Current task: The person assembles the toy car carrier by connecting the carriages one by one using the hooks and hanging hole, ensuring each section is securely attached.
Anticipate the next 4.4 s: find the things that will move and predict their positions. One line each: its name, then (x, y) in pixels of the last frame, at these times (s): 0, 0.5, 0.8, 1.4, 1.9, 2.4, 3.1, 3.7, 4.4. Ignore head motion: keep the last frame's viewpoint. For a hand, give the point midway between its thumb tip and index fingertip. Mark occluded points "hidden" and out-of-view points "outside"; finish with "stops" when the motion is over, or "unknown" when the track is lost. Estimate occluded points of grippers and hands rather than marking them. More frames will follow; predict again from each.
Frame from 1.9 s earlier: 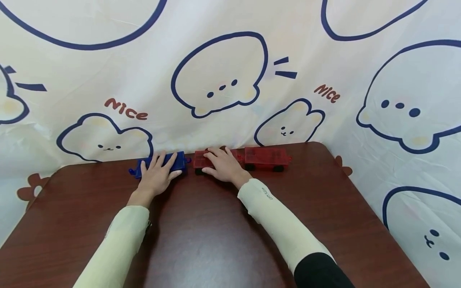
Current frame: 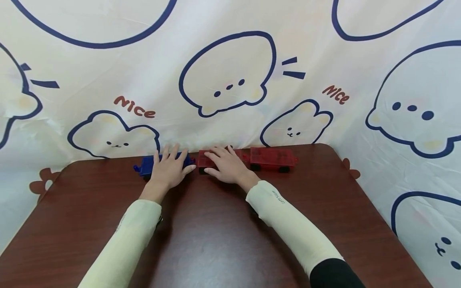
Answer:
left hand: (186, 157) (193, 154) (196, 154) (200, 154) (203, 156) (205, 157) (212, 159) (217, 159) (223, 159)
right hand: (200, 161) (207, 159) (213, 155) (223, 153) (232, 154) (241, 153) (245, 153) stops

